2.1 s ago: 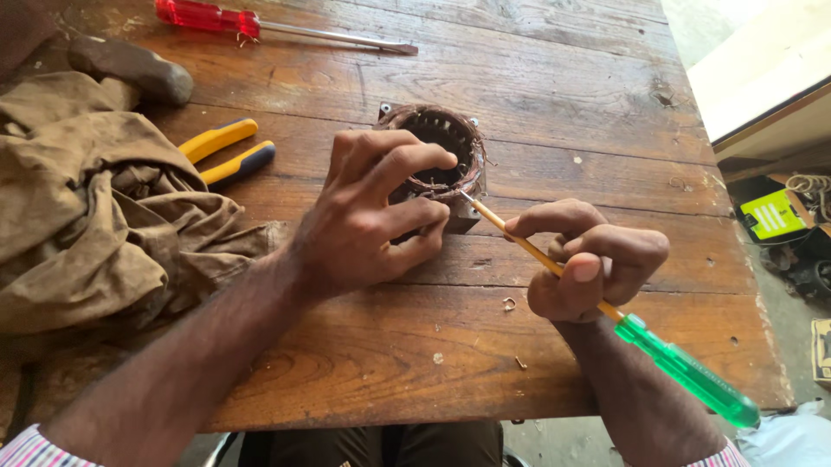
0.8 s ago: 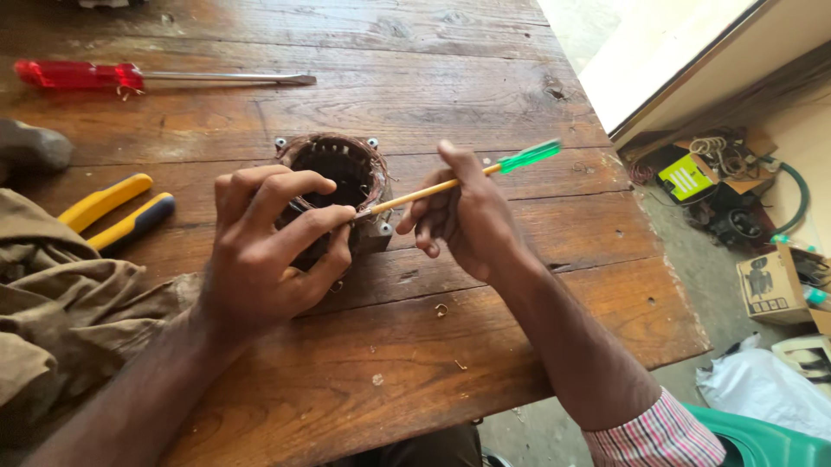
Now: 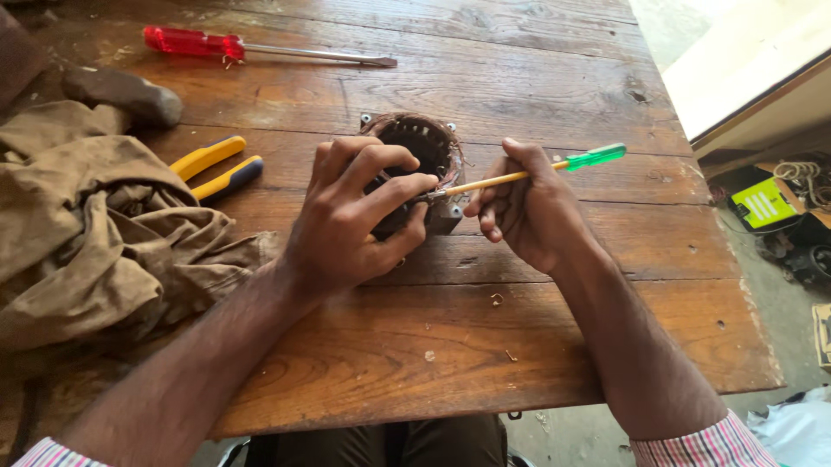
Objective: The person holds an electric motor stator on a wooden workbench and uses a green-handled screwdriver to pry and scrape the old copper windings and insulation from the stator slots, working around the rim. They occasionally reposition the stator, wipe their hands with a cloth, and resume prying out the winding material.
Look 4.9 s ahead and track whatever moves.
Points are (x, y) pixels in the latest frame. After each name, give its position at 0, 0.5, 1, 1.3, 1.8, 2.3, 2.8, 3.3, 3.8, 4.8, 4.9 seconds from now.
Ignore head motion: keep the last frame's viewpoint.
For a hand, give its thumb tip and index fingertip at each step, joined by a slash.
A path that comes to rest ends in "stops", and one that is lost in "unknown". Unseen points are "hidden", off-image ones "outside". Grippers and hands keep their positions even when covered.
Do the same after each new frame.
green-handled screwdriver with yellow shaft: (538, 171) (566, 169) (528, 171) (522, 175) (543, 173) (519, 180) (543, 177) (570, 210) (518, 182) (528, 168) (528, 166)
left hand: (419, 213)/(428, 186) (409, 210)/(422, 173) (424, 207)/(432, 173) (421, 210)/(428, 176) (407, 220)/(417, 187) (404, 222)/(414, 186) (405, 221)/(414, 185) (404, 219)/(413, 185) (409, 220)/(415, 192) (409, 215)/(409, 192) (408, 213)/(408, 191)
right hand: (517, 140)/(496, 189) (533, 136)/(487, 192) (509, 142)/(496, 188) (499, 150)/(489, 191) (506, 147)/(489, 196) (481, 157)/(478, 198) (501, 145)/(479, 192) (506, 161)/(475, 214) (486, 149)/(476, 198) (542, 123)/(538, 166) (543, 120)/(545, 169)

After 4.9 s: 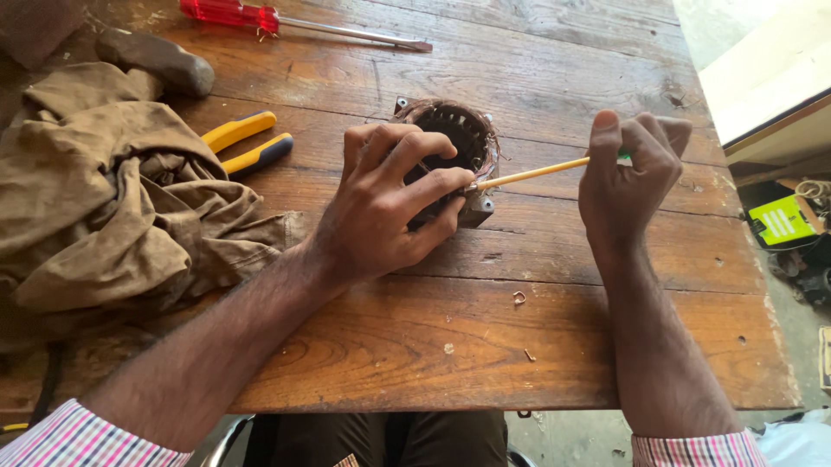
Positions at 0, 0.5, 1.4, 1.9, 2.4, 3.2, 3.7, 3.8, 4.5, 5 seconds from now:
green-handled screwdriver with yellow shaft: (583, 162) (567, 183) (582, 159) (596, 160) (609, 146) (607, 175) (540, 253) (480, 278) (687, 226) (706, 191)
left hand: (460, 205)/(464, 181) (459, 205)/(461, 174) (458, 203)/(466, 166) (461, 205)/(468, 161) (464, 207)/(470, 166) (462, 211)/(471, 161) (472, 216)/(472, 158) (477, 224)/(474, 158) (475, 220)/(469, 156) (453, 229)/(446, 174)
right hand: (608, 114)/(601, 166) (556, 146)/(578, 198) (592, 118)/(599, 148) (700, 102)/(776, 77) (657, 116)/(759, 66) (543, 187)/(657, 141) (483, 235)/(500, 218) (454, 257)/(456, 268) (616, 273)/(656, 196) outside

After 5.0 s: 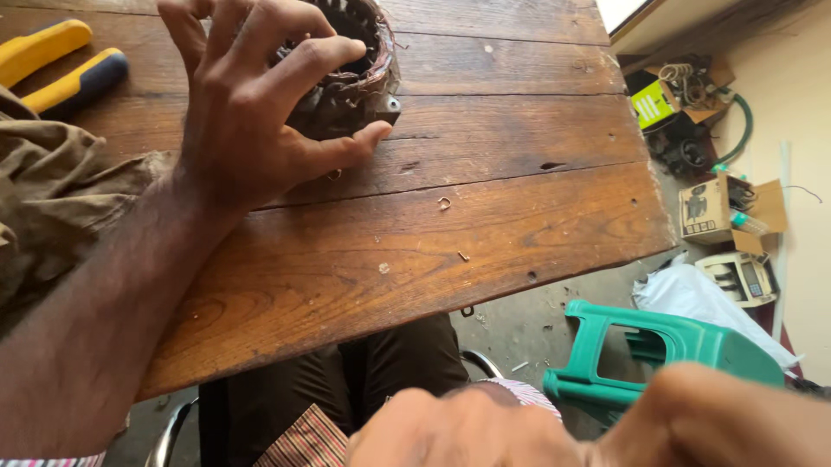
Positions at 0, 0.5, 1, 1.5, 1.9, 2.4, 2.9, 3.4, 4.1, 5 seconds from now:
green-handled screwdriver with yellow shaft: (605, 13) outside outside (584, 28) (550, 60) (544, 33) outside (437, 5) outside (512, 52)
left hand: (362, 134)/(338, 66) (385, 139)/(350, 62) (383, 126)/(343, 61) (375, 93)/(347, 66) (363, 101)/(346, 90) (364, 101)/(349, 88) (383, 112)/(365, 66) (367, 85)/(354, 43) (362, 40)/(358, 27) (369, 9)/outside
right hand: outside/(580, 305) (579, 373)/(543, 334) outside (567, 32)/(567, 8) (533, 46)/(535, 32) (513, 33)/(492, 22) outside/(425, 5) outside/(436, 4) outside (466, 27)/(458, 3)

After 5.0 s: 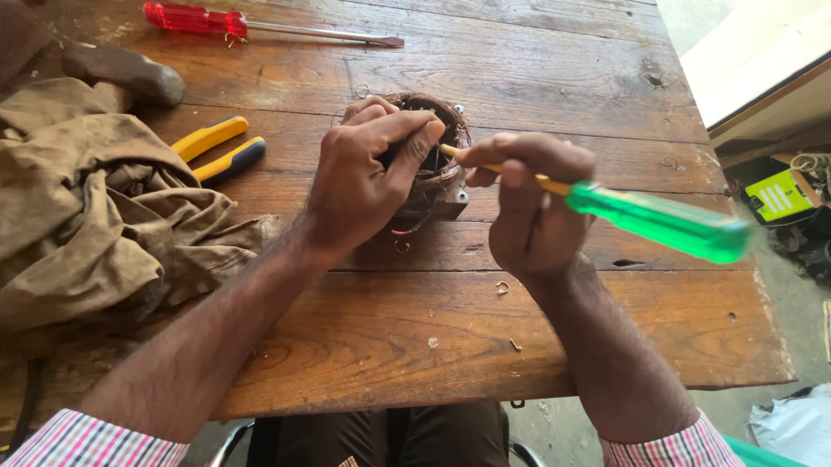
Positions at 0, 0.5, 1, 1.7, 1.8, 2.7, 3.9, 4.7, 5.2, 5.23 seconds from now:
green-handled screwdriver with yellow shaft: (558, 188) (513, 213) (518, 212) (526, 181) (521, 181) (525, 179) (595, 148) (576, 106) (619, 98) (632, 96)
left hand: (437, 136)/(435, 122) (424, 119)/(423, 105) (398, 98)/(401, 79) (16, 20)/outside (11, 23)/outside (361, 102)/(354, 100) (393, 130)/(388, 120) (435, 192)/(421, 178) (434, 191)/(433, 152) (434, 191)/(435, 149)
right hand: (514, 164)/(509, 143) (463, 186)/(461, 159) (482, 177)/(478, 151) (495, 134)/(501, 118) (492, 137)/(498, 121) (501, 123)/(528, 94) (531, 126)/(552, 110) (555, 90)/(551, 87) (599, 74)/(601, 69) (602, 74)/(604, 69)

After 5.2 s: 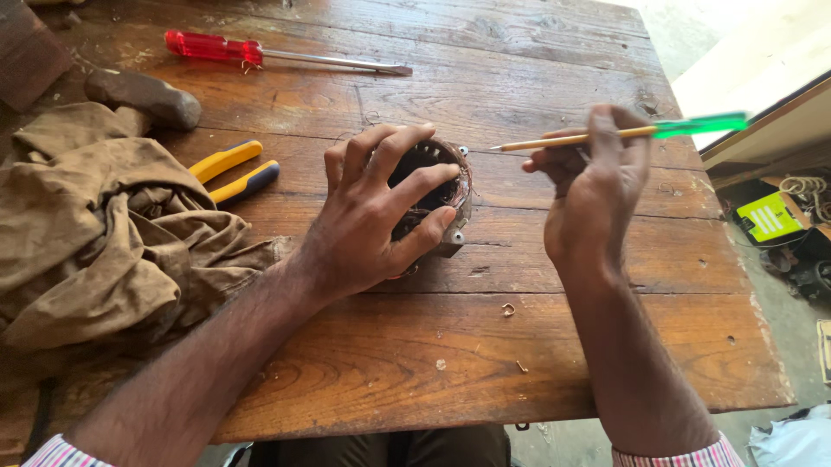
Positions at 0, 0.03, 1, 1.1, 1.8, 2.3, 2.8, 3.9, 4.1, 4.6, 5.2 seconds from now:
green-handled screwdriver with yellow shaft: (623, 134) (636, 133) (621, 148) (620, 149) (649, 170) (616, 173) (654, 192) (615, 117) (606, 116) (623, 113) (618, 113)
right hand: (604, 112)/(605, 105) (608, 112)/(609, 107) (563, 133)/(574, 128) (559, 132)/(573, 128) (575, 146)/(593, 134) (552, 154)/(569, 142) (595, 164)/(612, 150) (579, 125)/(568, 114) (573, 122)/(558, 122) (594, 112)/(574, 116) (576, 115)/(569, 118)

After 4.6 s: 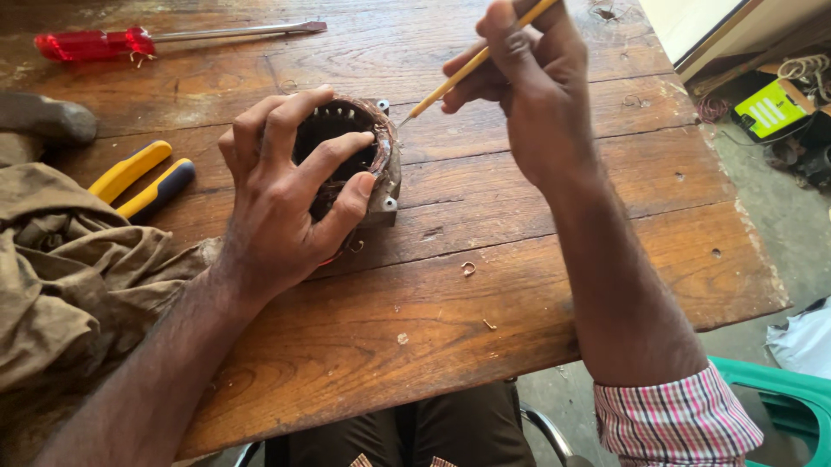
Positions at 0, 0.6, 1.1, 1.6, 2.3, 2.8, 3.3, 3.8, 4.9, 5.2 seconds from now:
green-handled screwdriver with yellow shaft: (538, 10) (532, 12) (515, 19) (513, 20) (514, 20) (515, 19) (531, 53) (539, 43) (479, 151) (574, 89)
left hand: (367, 184)/(362, 146) (366, 184)/(365, 140) (367, 184)/(363, 150) (367, 183)/(363, 151) (367, 181)/(363, 150) (369, 181)/(363, 148) (371, 176)/(360, 128) (369, 178)/(361, 140) (375, 177)/(366, 144) (374, 173)/(357, 125)
right hand: (502, 17)/(486, 28) (483, 25)/(482, 31) (473, 33)/(472, 45) (470, 37)/(471, 45) (468, 37)/(472, 45) (465, 44)/(470, 51) (461, 85)/(471, 87) (475, 59)/(480, 73) (417, 134)/(429, 130) (489, 85)/(496, 94)

